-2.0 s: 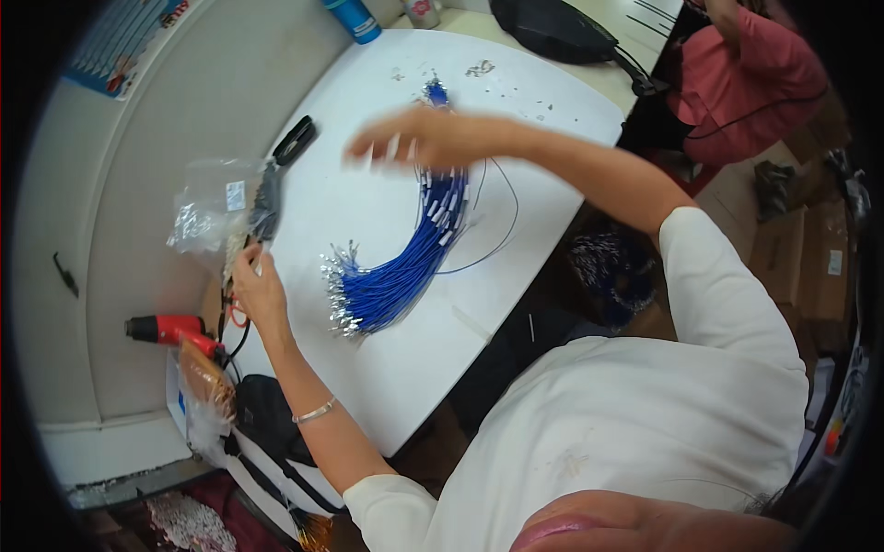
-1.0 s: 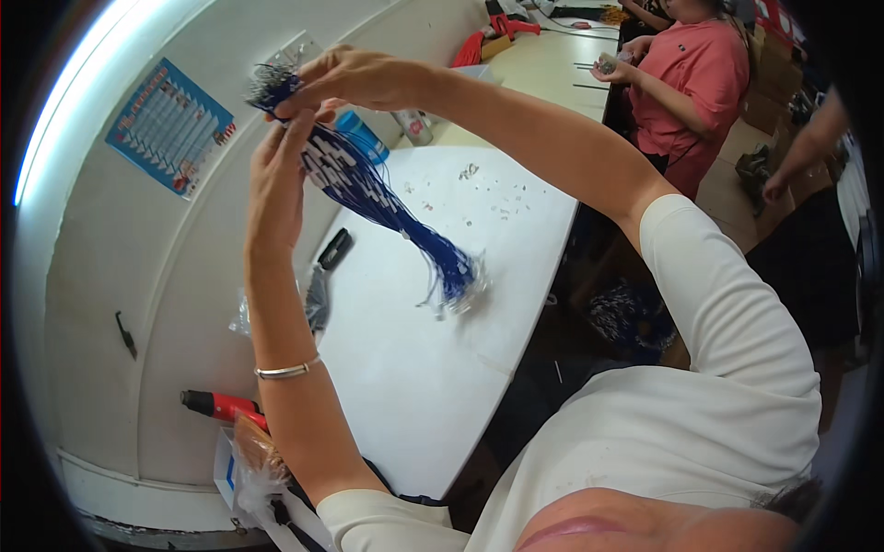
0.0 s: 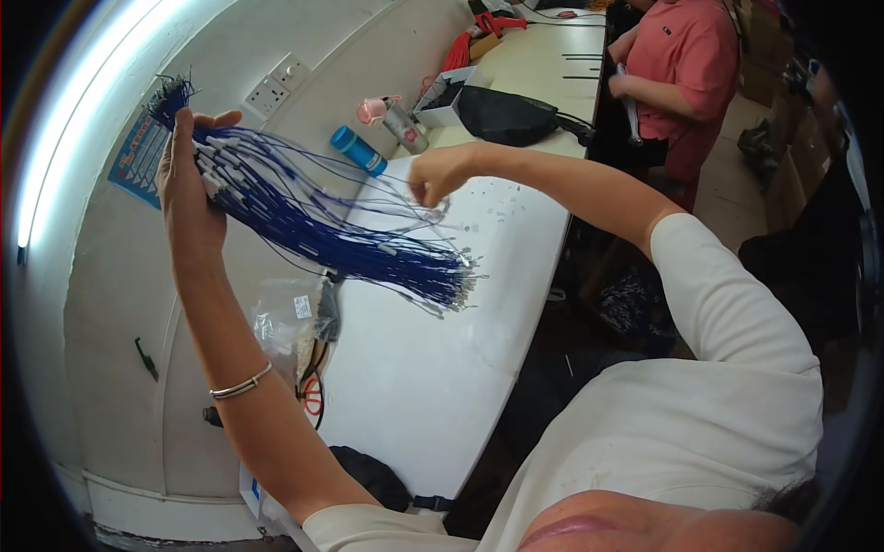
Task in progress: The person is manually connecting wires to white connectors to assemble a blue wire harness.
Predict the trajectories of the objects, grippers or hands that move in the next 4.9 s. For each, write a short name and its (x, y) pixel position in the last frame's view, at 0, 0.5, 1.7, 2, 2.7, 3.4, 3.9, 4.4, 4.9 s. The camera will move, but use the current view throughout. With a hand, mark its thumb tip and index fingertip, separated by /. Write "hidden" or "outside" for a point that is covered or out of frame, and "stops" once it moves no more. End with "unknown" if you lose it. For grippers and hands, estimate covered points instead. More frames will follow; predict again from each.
bundle of blue wires with white connectors: (304, 228) (326, 201) (339, 224) (390, 257) (434, 310) stops
left hand: (189, 112)/(218, 119) (224, 92)/(257, 102) (165, 140)/(199, 134) (242, 244)/(269, 232) (435, 267)/(429, 261) (418, 262)/(414, 256) stops
right hand: (428, 215)/(426, 205) (264, 147)/(263, 138) (424, 206)/(429, 216) (484, 182)/(482, 190) (441, 239)/(439, 238) (421, 250)/(422, 249) (423, 215)/(422, 213) (424, 214)/(424, 212) (427, 208)/(423, 208)

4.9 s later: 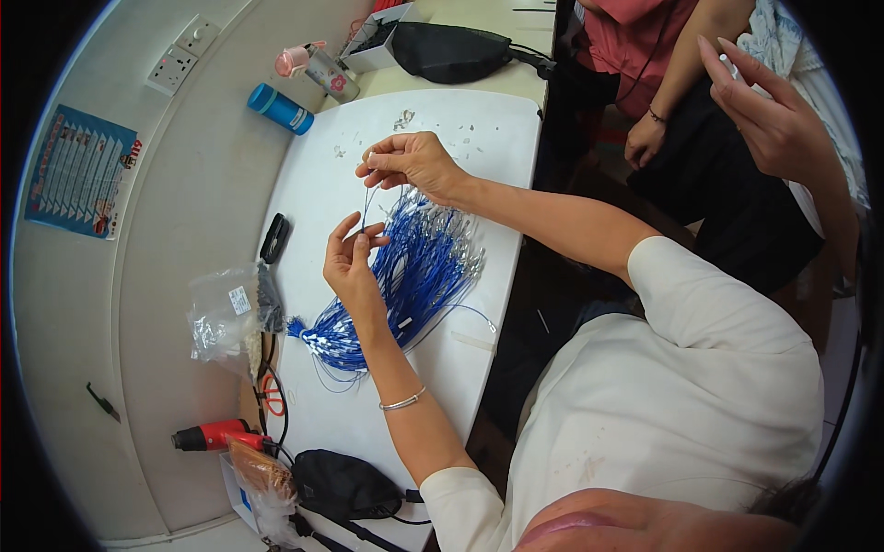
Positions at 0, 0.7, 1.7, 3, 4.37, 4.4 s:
left hand: (364, 235)/(359, 215) (360, 218)/(347, 206) (363, 204)/(363, 195) (362, 202)/(366, 193) (359, 207)/(364, 200) (358, 207)/(363, 200)
right hand: (370, 162)/(365, 162) (370, 169)/(359, 166) (378, 209)/(374, 209) (375, 213)/(377, 215) (375, 221)/(377, 225) (375, 221)/(378, 226)

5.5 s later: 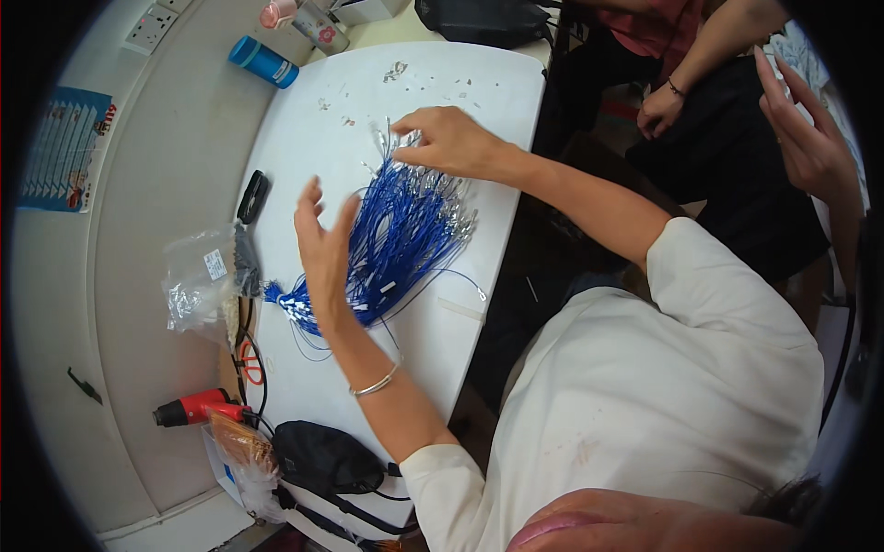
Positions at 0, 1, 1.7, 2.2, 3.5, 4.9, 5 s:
bundle of blue wires with white connectors: (384, 251) (331, 273) (256, 253) (192, 250) (97, 274) (145, 347) (125, 357)
left hand: (353, 197)/(318, 184) (225, 283)/(226, 275) (160, 229)/(115, 217) (128, 248)/(101, 221) (66, 276)/(74, 271) (116, 338)/(130, 314) (93, 368)/(110, 324)
right hand: (404, 157)/(396, 142) (340, 261)/(326, 222) (103, 207)/(109, 188) (57, 201)/(69, 161) unknown

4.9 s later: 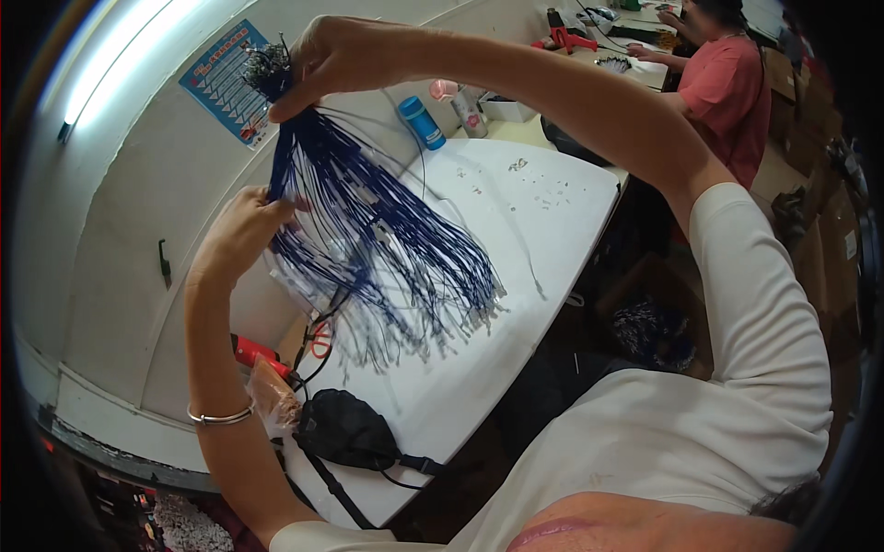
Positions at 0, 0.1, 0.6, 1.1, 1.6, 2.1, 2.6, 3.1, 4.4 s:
bundle of blue wires with white connectors: (359, 200) (359, 188) (381, 171) (383, 192) (371, 185) (395, 178) (391, 179) (389, 172) (394, 219)
left hand: (300, 204)/(306, 206) (284, 199)/(304, 194) (299, 185)/(316, 170) (289, 159)/(305, 146) (306, 201)/(311, 183) (297, 111)/(297, 105) (338, 137)/(340, 123) (329, 230)/(333, 208) (334, 160)/(326, 147)
right hand: (279, 123)/(284, 108) (268, 112)/(276, 102) (274, 47)/(284, 60) (275, 86)/(284, 89) (264, 113)/(278, 107) (260, 102)/(282, 84) (286, 79)/(310, 62) (289, 62)/(317, 45) (293, 152)/(296, 140)

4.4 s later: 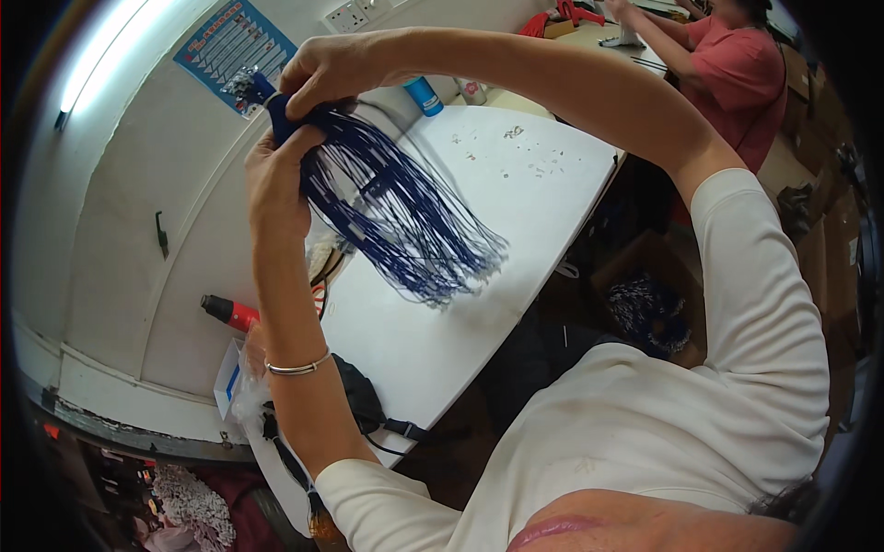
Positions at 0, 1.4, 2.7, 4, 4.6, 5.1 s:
bundle of blue wires with white connectors: (376, 186) (338, 161) (385, 129) (388, 145) (356, 146) (355, 155)
left hand: (317, 130)/(310, 117) (267, 139)/(272, 128) (288, 219)/(290, 199) (319, 134)/(319, 103) (291, 141)/(276, 121) (351, 129)/(342, 129)
right hand: (277, 124)/(281, 112) (252, 81)/(255, 74) (274, 32)/(284, 49) (269, 77)/(283, 87) (265, 88)/(276, 87) (255, 64)/(274, 60)

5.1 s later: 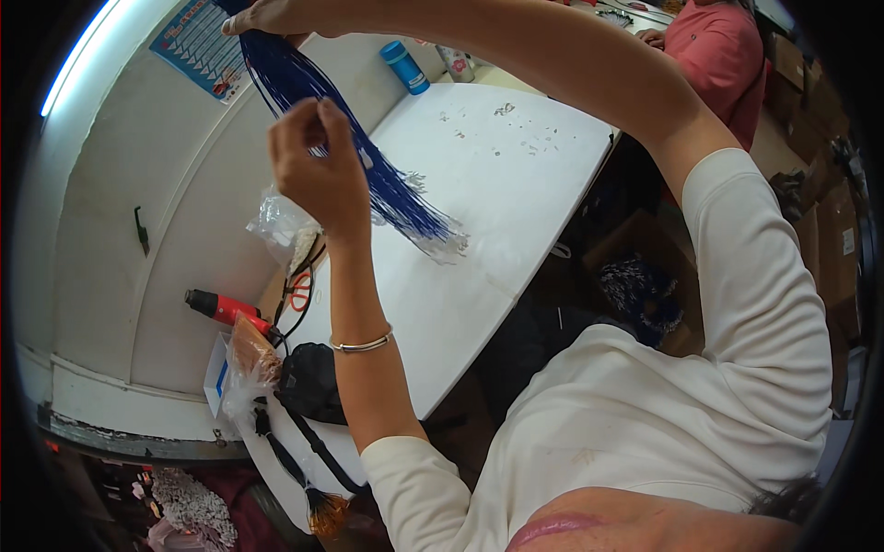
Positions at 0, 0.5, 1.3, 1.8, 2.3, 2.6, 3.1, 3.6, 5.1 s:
bundle of blue wires with white connectors: (338, 131) (339, 94) (353, 89) (343, 105) (341, 135) (456, 195) (449, 197) (447, 199) (462, 203)
left hand: (334, 103)/(324, 103) (395, 214)/(348, 189) (370, 161)/(366, 146) (389, 187)/(376, 165) (351, 216)/(348, 203) (414, 236)/(393, 208) (415, 262)/(389, 241) (411, 279)/(408, 269) (425, 292)/(421, 283)
right hand: (230, 40)/(251, 35) outside outside (226, 9)/(233, 24) (394, 36)/(395, 50) (458, 121)/(460, 125) (434, 249)/(435, 244) (433, 249)/(432, 244) (445, 255)/(438, 254)

